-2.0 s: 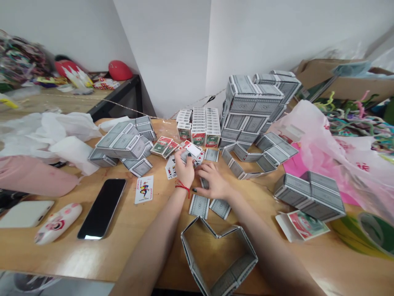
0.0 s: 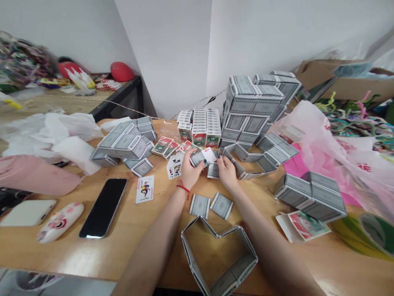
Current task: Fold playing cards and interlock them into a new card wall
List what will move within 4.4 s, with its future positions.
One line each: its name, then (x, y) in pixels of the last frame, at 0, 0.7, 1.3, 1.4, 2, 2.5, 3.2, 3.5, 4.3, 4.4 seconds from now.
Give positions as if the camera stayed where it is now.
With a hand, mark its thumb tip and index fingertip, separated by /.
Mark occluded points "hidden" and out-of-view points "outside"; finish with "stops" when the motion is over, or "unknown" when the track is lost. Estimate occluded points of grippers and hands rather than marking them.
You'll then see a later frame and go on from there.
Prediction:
folded grey card square: (213, 171) (215, 174) (214, 167) (211, 167) (215, 158) (215, 159) (214, 159) (213, 159) (216, 164) (215, 164)
left hand: (204, 163)/(197, 150) (202, 164)/(207, 161) (206, 165)/(206, 166) (203, 162)/(203, 165) (195, 157)/(194, 151) (195, 157)/(196, 152) (190, 156)/(191, 151) (188, 156)/(190, 150) (197, 159)/(201, 156) (197, 159)/(200, 156)
right hand: (218, 158)/(214, 162) (222, 156)/(218, 167) (219, 157)/(215, 165) (213, 160)/(213, 165) (217, 158)/(220, 153) (216, 159)/(220, 154) (216, 159)/(219, 154) (216, 159)/(219, 155) (214, 160)/(214, 155) (212, 162)/(211, 156)

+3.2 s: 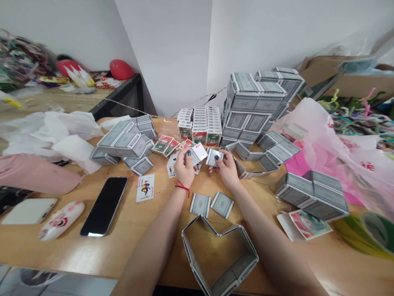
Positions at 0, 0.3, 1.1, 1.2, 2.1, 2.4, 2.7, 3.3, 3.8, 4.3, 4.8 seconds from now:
folded grey card square with white card tab: (196, 155) (195, 154) (201, 161) (200, 162) (198, 165) (198, 166) (199, 168) (200, 167) (201, 168) (202, 169) (202, 171)
folded grey card square: (214, 158) (214, 158) (216, 162) (215, 163) (215, 167) (215, 168) (215, 169) (215, 168) (216, 168) (215, 169) (215, 171)
left hand: (190, 155)/(191, 149) (189, 155)/(190, 149) (197, 157)/(201, 154) (197, 157)/(201, 155) (196, 159)/(200, 156) (196, 159)/(200, 157) (198, 160)/(201, 158) (199, 160)/(203, 159) (200, 161)/(204, 160) (202, 162)/(206, 163) (203, 163)/(206, 165)
right hand: (217, 158)/(220, 153) (217, 157)/(220, 153) (214, 158)/(215, 153) (213, 160)/(212, 154) (212, 164)/(210, 158) (212, 164)/(210, 159) (211, 166)/(209, 160) (212, 164)/(213, 161) (213, 164)/(213, 161) (212, 165)/(213, 163) (212, 168)/(214, 166)

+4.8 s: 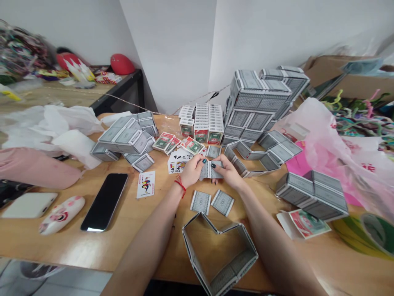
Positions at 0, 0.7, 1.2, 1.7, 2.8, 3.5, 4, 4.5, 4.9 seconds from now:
folded grey card square with white card tab: (203, 169) (202, 160) (195, 156) (196, 161) (197, 160) (200, 154) (185, 147) stops
folded grey card square: (216, 169) (216, 163) (207, 163) (208, 168) (210, 168) (212, 158) (201, 149) stops
left hand: (204, 161)/(207, 163) (205, 160)/(204, 160) (194, 162)/(194, 146) (190, 149)/(195, 151) unknown
right hand: (213, 166)/(215, 164) (217, 157)/(219, 156) (207, 168)/(205, 158) (199, 175)/(203, 159) (202, 175)/(205, 158) (218, 158)/(213, 162) (202, 171)/(204, 160) (199, 171)/(201, 163) (199, 170)/(203, 163)

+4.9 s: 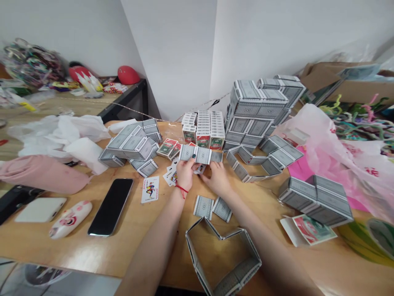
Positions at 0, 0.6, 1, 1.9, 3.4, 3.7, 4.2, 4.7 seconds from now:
folded grey card square with white card tab: (188, 153) (179, 151) (180, 151) (180, 151) (195, 154) (196, 155) (198, 157) (202, 157)
folded grey card square: (204, 155) (194, 154) (194, 154) (195, 155) (210, 161) (210, 161) (212, 162) (215, 162)
face-up picture playing card: (199, 169) (212, 162) (214, 158) (210, 162) (219, 165) (219, 166) (221, 167) (223, 165)
left hand: (196, 158)/(194, 152) (186, 154)/(177, 151) (186, 155)/(174, 150) (189, 155)/(175, 150) (204, 162)/(189, 152) (204, 163)/(189, 153) (207, 165)/(192, 154) (209, 167)/(196, 155)
right hand: (202, 175)/(205, 168) (221, 161)/(221, 164) (223, 160)/(225, 162) (219, 164)/(216, 157) (219, 164)/(219, 162) (219, 164)/(220, 161) (221, 162)/(222, 160) (220, 163)/(222, 159)

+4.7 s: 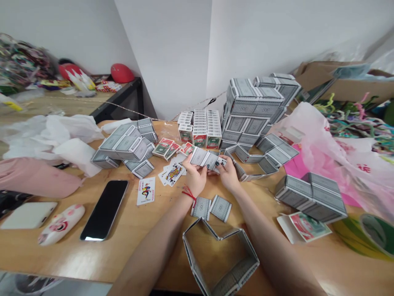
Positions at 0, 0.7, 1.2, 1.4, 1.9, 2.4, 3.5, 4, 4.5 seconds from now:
folded grey card square with white card tab: (199, 157) (215, 160) (217, 158) (217, 159) (215, 161) (207, 162) (205, 168) stops
folded grey card square: (212, 162) (223, 162) (221, 165) (222, 165) (226, 168) (222, 168) stops
left hand: (206, 167)/(192, 155) (212, 173)/(223, 168) (212, 170)/(215, 157) (213, 171)/(218, 163) (214, 173)/(217, 163) (198, 162)/(200, 155) (199, 163)/(200, 166) (198, 162)/(201, 166) (200, 161)/(199, 175)
right hand: (217, 163)/(219, 158) (228, 160)/(219, 157) (227, 162)/(219, 154) (228, 161)/(216, 156) (223, 168)/(216, 158) (214, 165)/(213, 161) (210, 168)/(214, 171) stops

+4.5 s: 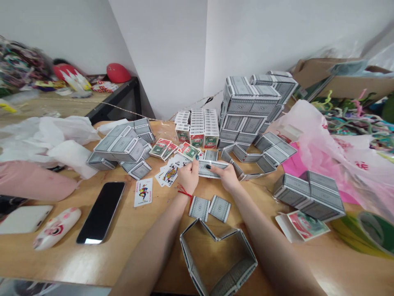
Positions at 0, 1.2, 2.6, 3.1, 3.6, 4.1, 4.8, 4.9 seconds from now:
folded grey card square with white card tab: (204, 169) (190, 163) (194, 166) (195, 167) stops
folded grey card square: (219, 170) (193, 177) (195, 182) (197, 183) (197, 182) (197, 184) (194, 187) (194, 187)
folded grey card square: (211, 155) (210, 157) (211, 159) (214, 158) (215, 159) stops
left hand: (197, 161)/(197, 175) (185, 155)/(195, 153) (191, 154)/(200, 158) (193, 157)/(198, 160) (193, 156)/(197, 160) (195, 157)/(199, 162) (197, 158)/(202, 163) (197, 158)/(203, 163)
right hand: (209, 168)/(211, 168) (210, 166)/(214, 151) (212, 167)/(216, 151) (215, 163)/(216, 159) (216, 162)/(220, 156) (214, 162)/(214, 157) stops

